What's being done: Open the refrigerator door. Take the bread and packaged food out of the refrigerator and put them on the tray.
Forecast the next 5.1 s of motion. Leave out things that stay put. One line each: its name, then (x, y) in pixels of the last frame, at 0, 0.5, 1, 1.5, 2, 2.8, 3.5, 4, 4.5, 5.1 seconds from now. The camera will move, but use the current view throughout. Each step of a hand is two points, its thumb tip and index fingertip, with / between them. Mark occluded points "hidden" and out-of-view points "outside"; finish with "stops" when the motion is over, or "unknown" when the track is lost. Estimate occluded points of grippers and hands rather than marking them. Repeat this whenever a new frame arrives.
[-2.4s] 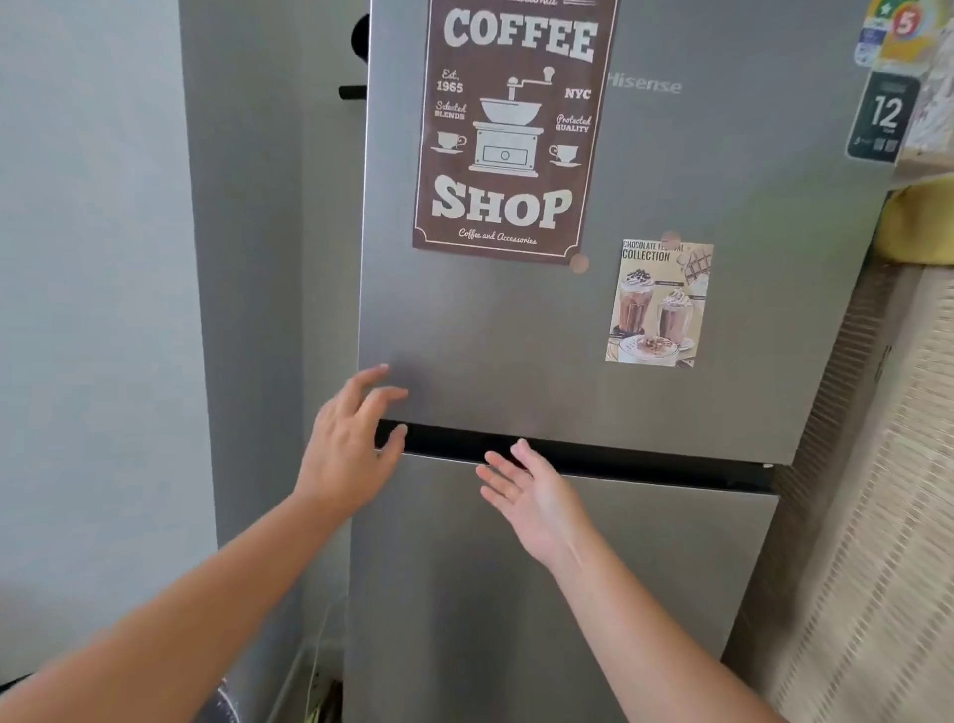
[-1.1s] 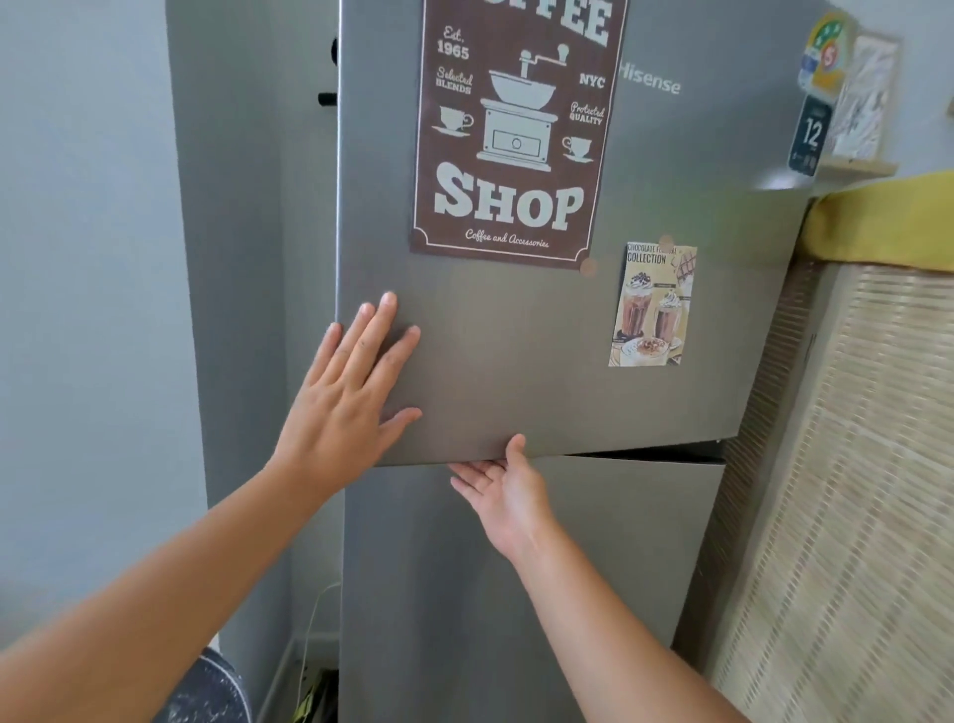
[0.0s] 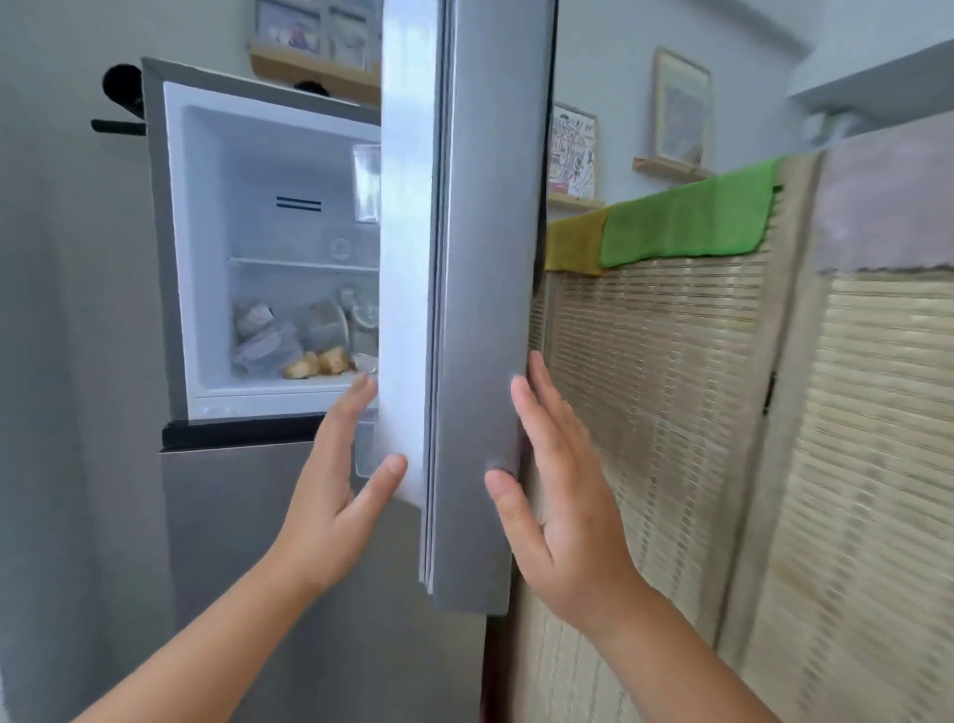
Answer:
silver freezer door: (465, 283) (593, 288) (634, 286) (647, 279) (476, 295) stops
golden bread roll: (303, 365) (303, 365) (303, 365) (303, 365) (303, 365) (303, 365) (303, 365) (316, 365) (318, 349) (284, 346)
golden bread roll: (334, 361) (334, 361) (334, 361) (334, 361) (334, 361) (334, 361) (334, 361) (331, 360) (332, 341) (302, 338)
left hand: (403, 450)/(378, 374) (546, 480)/(540, 405) (623, 469)/(623, 403) (639, 477)/(643, 404) (608, 475)/(617, 400) (330, 425)/(341, 396) (312, 358)/(323, 343) (307, 363)/(325, 342) (324, 370)/(324, 341) (292, 375)/(284, 338)
right hand: (492, 457)/(514, 366) (730, 465)/(760, 390) (836, 461)/(862, 395) (862, 486)/(874, 400) (615, 459)/(624, 394) (384, 420)/(386, 377) (338, 357)/(334, 330) (337, 361)/(332, 341) (326, 354)/(327, 332) (292, 357)/(296, 330)

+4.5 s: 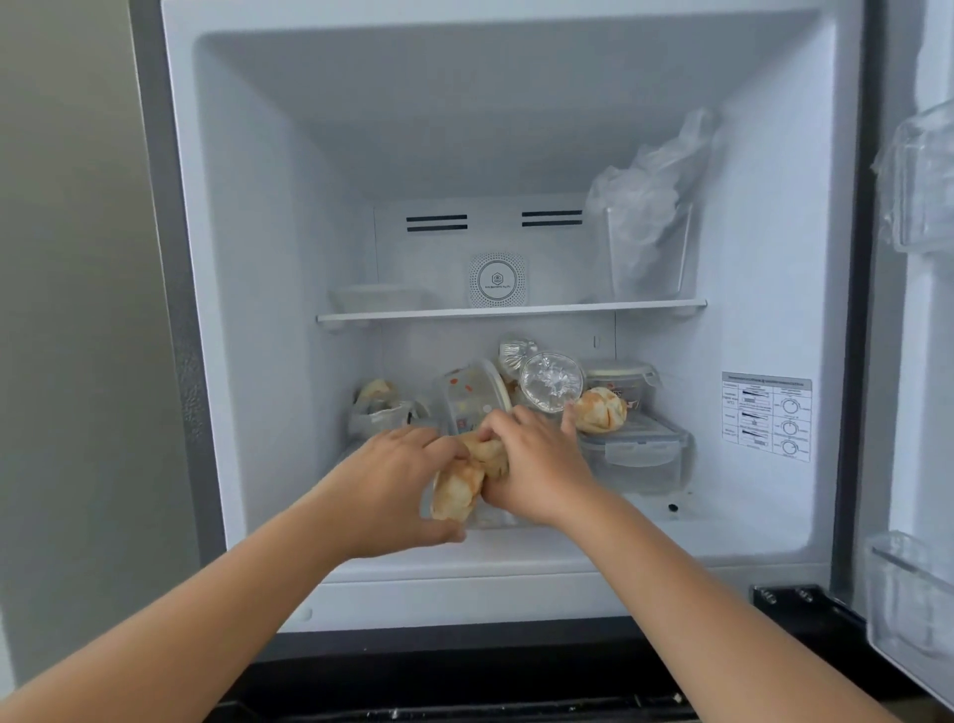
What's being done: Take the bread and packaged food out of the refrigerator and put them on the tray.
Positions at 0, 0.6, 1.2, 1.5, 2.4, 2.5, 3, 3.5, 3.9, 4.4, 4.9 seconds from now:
golden bread roll: (458, 489) (372, 517) outside outside outside outside outside outside stops
golden bread roll: (486, 455) (423, 473) outside outside outside outside outside stops
left hand: (470, 530)/(471, 458) (396, 578)/(385, 476) outside outside outside outside outside outside outside/(181, 661) (447, 509)/(463, 468) (564, 394)/(555, 343)
right hand: (476, 478)/(478, 433) (408, 505)/(415, 448) outside/(109, 663) outside outside outside outside outside (254, 686)/(243, 596) (500, 519)/(505, 454) (571, 437)/(588, 389)

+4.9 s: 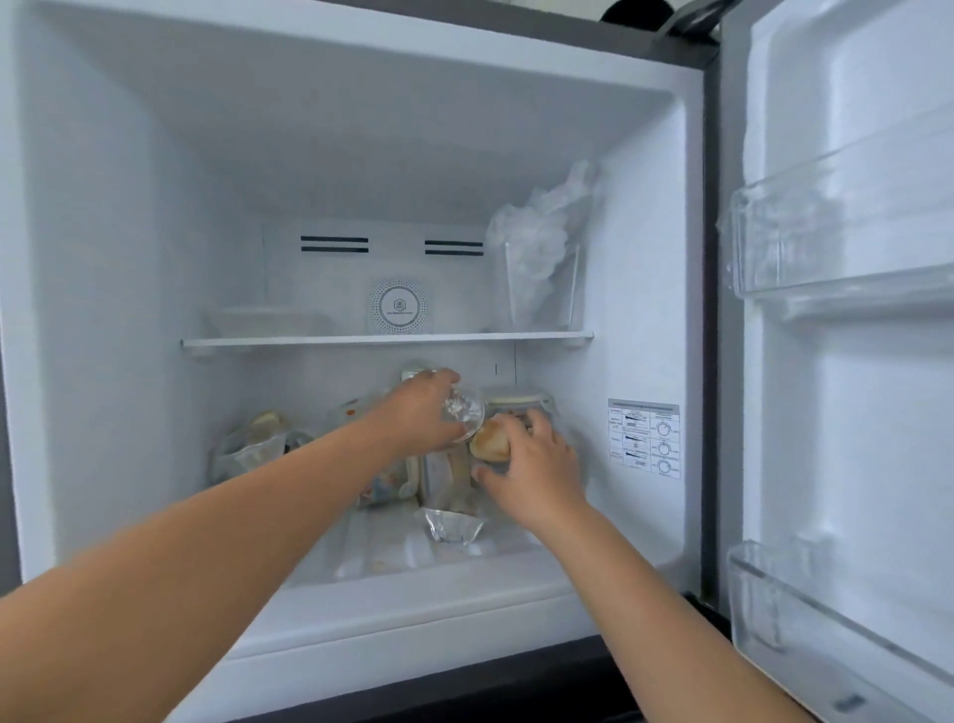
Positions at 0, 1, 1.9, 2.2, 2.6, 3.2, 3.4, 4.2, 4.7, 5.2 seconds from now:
golden bread roll: (493, 441) (408, 469) hidden hidden hidden hidden outside hidden hidden hidden
wrapped foil cup: (461, 411) (341, 432) hidden hidden hidden hidden hidden hidden hidden hidden
left hand: (467, 424)/(457, 372) (369, 473)/(348, 376) unknown
right hand: (473, 468)/(490, 418) (395, 504)/(397, 433) unknown

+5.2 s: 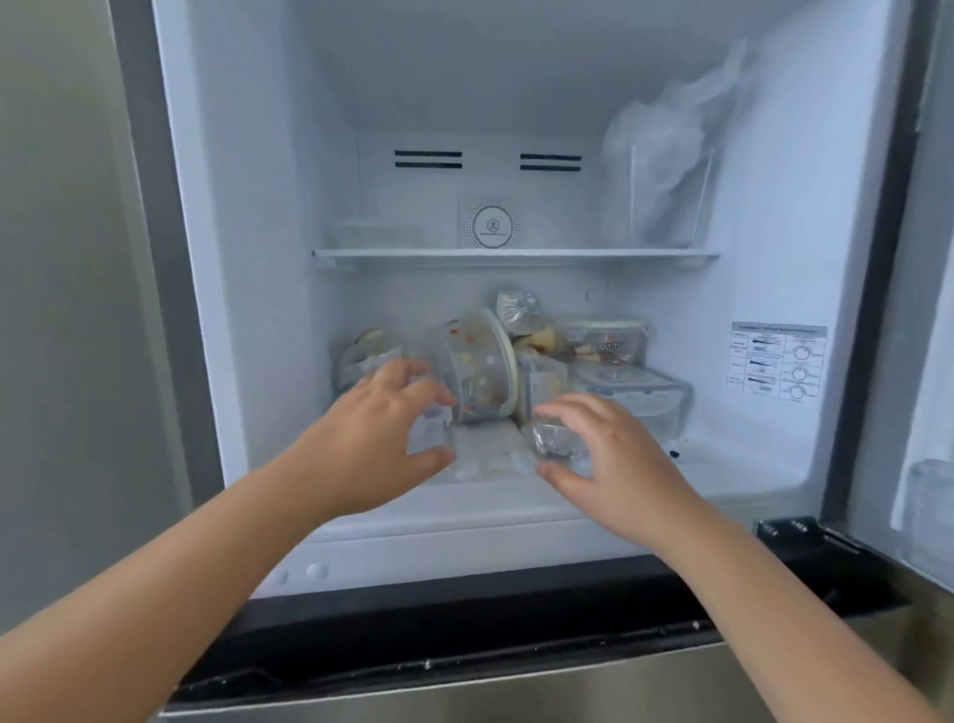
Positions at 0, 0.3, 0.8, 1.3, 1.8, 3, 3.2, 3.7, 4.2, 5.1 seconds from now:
wrapped foil cup: (373, 362) (385, 363) (408, 363) (410, 373) (425, 389) outside outside outside outside outside
wrapped foil cup: (553, 438) (553, 438) (557, 439) (531, 428) (505, 430) outside outside outside outside outside
left hand: (454, 445)/(456, 395) (427, 355)/(408, 308) (407, 389)/(401, 341) (417, 399)/(411, 354) (443, 410)/(433, 353) outside outside outside outside outside
right hand: (534, 457)/(527, 400) (544, 446)/(547, 379) (551, 448)/(536, 397) (522, 446)/(507, 386) (494, 464)/(484, 395) outside outside outside outside outside

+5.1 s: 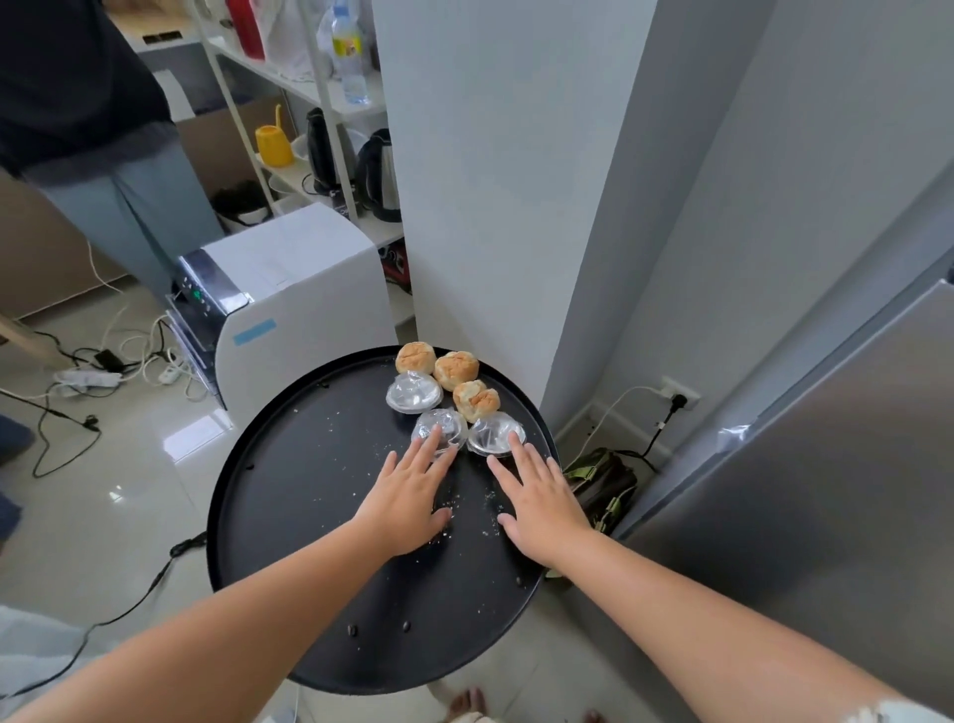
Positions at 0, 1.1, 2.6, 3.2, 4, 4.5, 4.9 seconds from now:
golden bread roll: hidden hidden hidden hidden (947, 53) (459, 407) (436, 480)
wrapped foil cup: outside outside outside hidden outside (541, 414) (505, 477)
left hand: (449, 509)/(454, 439) outside outside unknown
right hand: (499, 508)/(490, 448) outside outside unknown

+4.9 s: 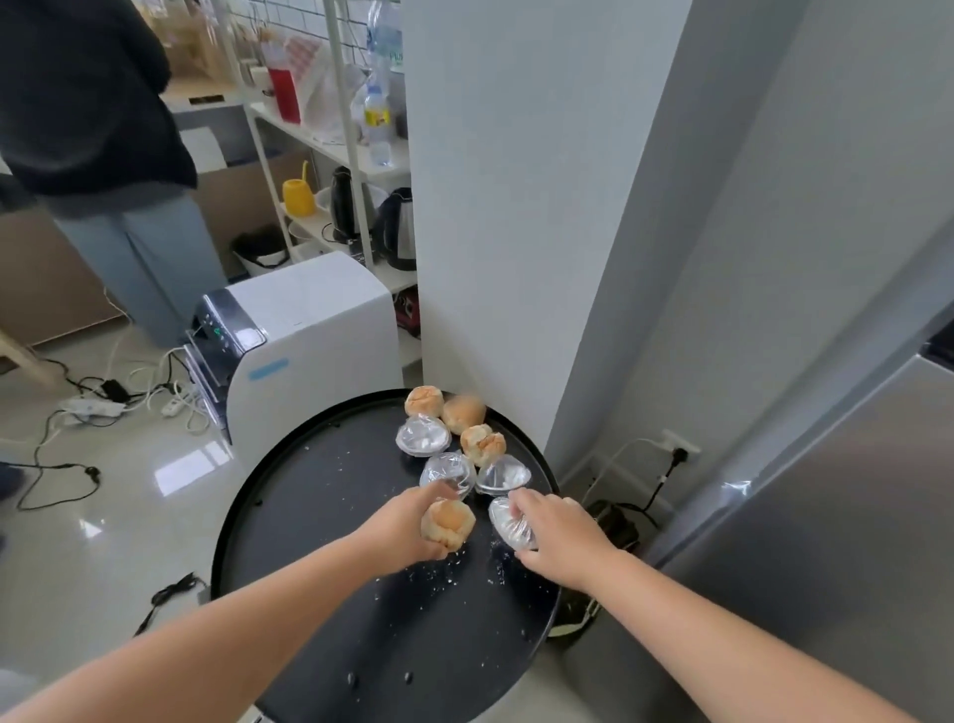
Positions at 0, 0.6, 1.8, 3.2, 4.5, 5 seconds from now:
golden bread roll: (447, 523) (469, 505) hidden hidden hidden hidden
left hand: (446, 556)/(457, 497) (464, 530)/(473, 501) outside outside unknown
right hand: (517, 544)/(515, 516) (524, 542)/(512, 495) outside outside unknown

